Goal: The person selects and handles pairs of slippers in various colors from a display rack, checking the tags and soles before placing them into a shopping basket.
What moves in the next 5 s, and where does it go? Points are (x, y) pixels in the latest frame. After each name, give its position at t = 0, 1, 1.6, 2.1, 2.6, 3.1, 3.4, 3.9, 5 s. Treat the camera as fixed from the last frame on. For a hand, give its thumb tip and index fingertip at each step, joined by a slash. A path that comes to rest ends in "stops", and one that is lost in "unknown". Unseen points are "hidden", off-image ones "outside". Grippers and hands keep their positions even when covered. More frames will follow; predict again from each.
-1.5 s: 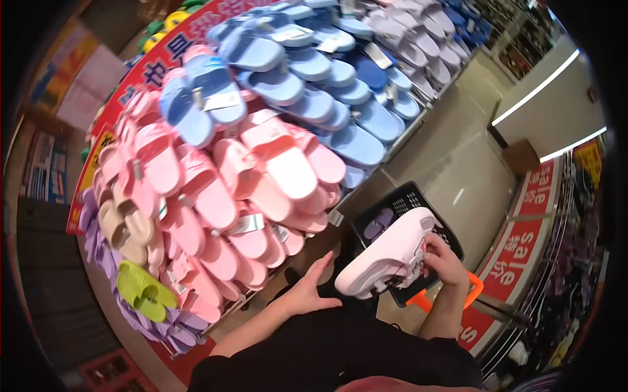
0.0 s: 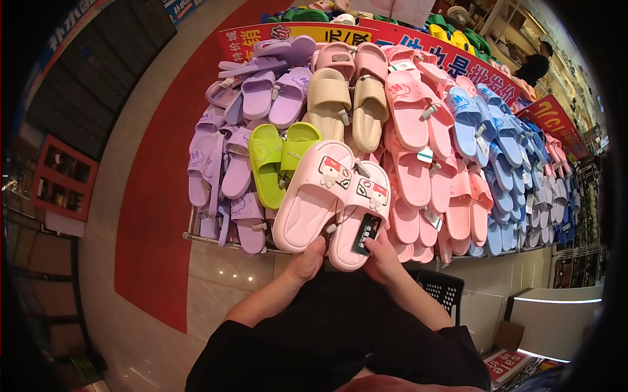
pale pink cartoon slippers: (334, 204) (278, 98) stops
purple printed slippers: (413, 292) (413, 292) (413, 292) (413, 292) (413, 292) (413, 292) (413, 292) (416, 293) (462, 284)
left hand: (322, 236)/(332, 214) (249, 139)/(250, 135) (282, 188)/(261, 166) (361, 255)/(369, 252) (421, 295)/(421, 295) (428, 301)/(428, 298) (414, 318)/(416, 314) (406, 314)/(404, 312) (442, 296)/(454, 276)
right hand: (367, 239)/(364, 214) (313, 129)/(323, 103) (337, 189)/(331, 171) (395, 289)/(393, 284) (409, 323)/(409, 318) (427, 308)/(422, 305) (424, 301)/(418, 297) (417, 302)/(413, 295) (461, 303)/(453, 293)

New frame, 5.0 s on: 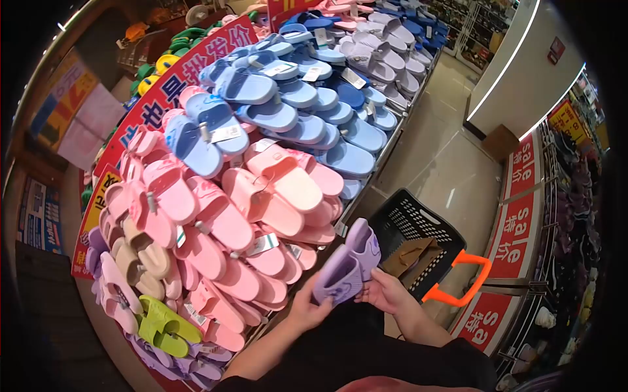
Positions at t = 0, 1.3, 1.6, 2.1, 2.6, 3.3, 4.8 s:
purple printed slippers: (347, 262) (191, 374) (191, 375) outside (110, 343) (119, 328) (119, 328)
left hand: (333, 299)/(326, 270) outside/(186, 381) (197, 391)/(197, 384) outside (115, 350)/(106, 359) (119, 341)/(112, 343) (364, 278)/(361, 275)
right hand: (375, 268)/(356, 270) (192, 371)/(178, 351) (198, 381)/(182, 362) outside/(167, 389) (204, 387)/(187, 374) (258, 342)/(252, 338) (415, 248)/(408, 249)

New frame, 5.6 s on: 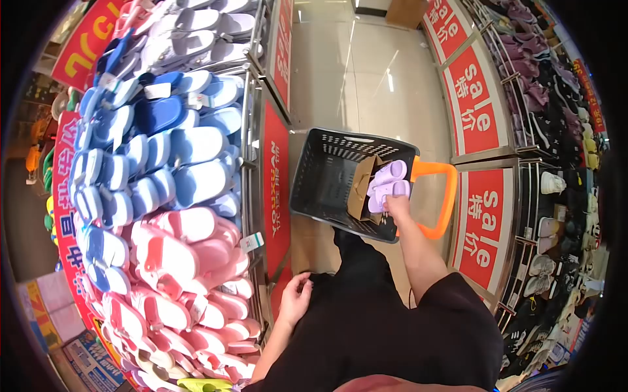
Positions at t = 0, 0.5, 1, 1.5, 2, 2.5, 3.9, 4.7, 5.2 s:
purple printed slippers: (389, 185) (283, 298) (217, 360) (234, 367) (241, 391) outside outside outside outside
left hand: (311, 282)/(310, 275) (284, 317)/(251, 286) (222, 386)/(213, 355) (229, 386)/(229, 370) outside/(239, 391) outside outside outside outside
right hand: (388, 196)/(386, 201) (330, 309)/(333, 298) (221, 340)/(206, 324) (219, 347)/(213, 339) outside/(219, 367) outside outside outside outside

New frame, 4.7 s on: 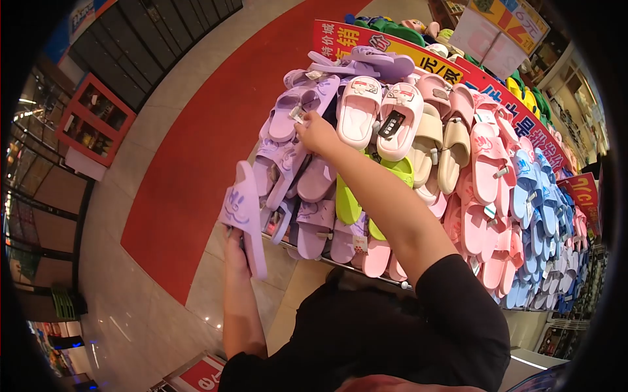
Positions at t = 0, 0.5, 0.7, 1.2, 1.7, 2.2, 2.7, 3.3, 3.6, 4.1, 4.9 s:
pale pink cartoon slippers: (379, 116) (379, 116) (379, 116) (379, 116) (381, 113) (394, 112) (396, 105) (413, 107) (409, 115) (424, 126) (424, 126)
purple printed slippers: (302, 110) (301, 111) (317, 104) hidden hidden hidden hidden hidden hidden hidden hidden
purple printed slippers: (242, 216) (258, 198) (269, 138) (310, 101) (310, 99) (309, 100) (316, 87) (336, 103) (335, 100) (348, 97) (445, 124)
left hand: (240, 225)/(237, 214) (251, 207)/(240, 193) (257, 141)/(238, 130) (311, 107)/(280, 88) (326, 117)/(295, 97) (317, 99)/(299, 95) (308, 78)/(304, 88) (333, 103)/(326, 98) (333, 102)/(323, 98) (321, 123)/(303, 103) (426, 310)/(430, 310)
right hand: (299, 129)/(307, 120) (313, 127)/(318, 115) (327, 175)/(322, 154) (398, 255)/(392, 241) (365, 130)/(373, 111) (387, 116)/(394, 108) (402, 114)/(401, 111) (413, 116)/(415, 112) (399, 130)/(401, 121) (431, 196)/(437, 181) (425, 371)/(429, 366)

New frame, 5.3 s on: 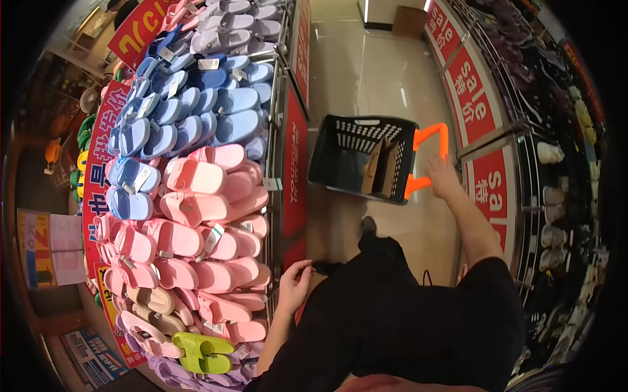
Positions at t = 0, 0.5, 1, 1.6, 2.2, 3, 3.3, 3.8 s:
black shopping basket with orange handle: (363, 159) (370, 151) (352, 112) (344, 73) (345, 37) (351, 33) outside outside
left hand: (311, 269)/(312, 262) (398, 201)/(398, 186) (364, 165)/(358, 156) (340, 103)/(335, 99) (330, 55)/(318, 54) (194, 67)/(195, 77) (197, 59)/(198, 70) (207, 60)/(216, 66)
right hand: (437, 177)/(432, 168) (428, 202)/(425, 200) (362, 164)/(363, 158) (342, 101)/(341, 99) (344, 63)/(349, 59) (390, 56)/(388, 53) (325, 36)/(318, 34) (222, 43)/(220, 52)

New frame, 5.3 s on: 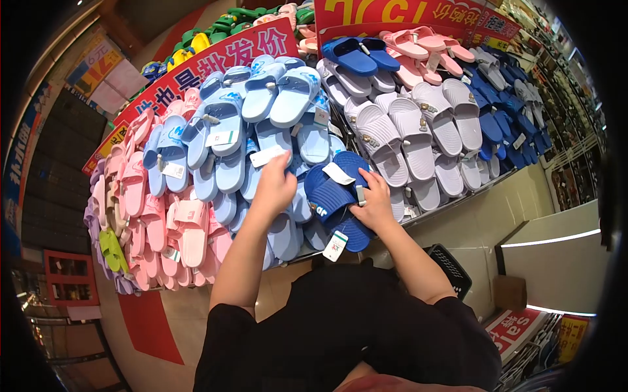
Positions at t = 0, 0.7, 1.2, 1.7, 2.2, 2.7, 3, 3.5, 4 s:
dark blue bear slippers: (339, 199) (363, 209) (373, 213) (399, 216) (406, 226) (406, 245) (401, 250) (386, 202) (323, 180)
light blue slippers: (293, 139) (301, 137) (305, 155) (320, 164) stops
left hand: (289, 175)/(288, 153) (307, 115)/(291, 118) (311, 141)/(300, 148) (294, 135)/(287, 113) (357, 175)/(339, 142) (382, 230)/(388, 226) (372, 228)/(377, 225) (344, 189)/(359, 191) (282, 181)/(288, 170)
right hand: (354, 205)/(361, 195) (377, 225)/(388, 215) (384, 223)/(392, 212) (411, 226)/(417, 211) (426, 229)/(430, 216) (411, 263)/(413, 258) (409, 276)/(418, 254) (402, 283)/(396, 251) (429, 229)/(392, 223)

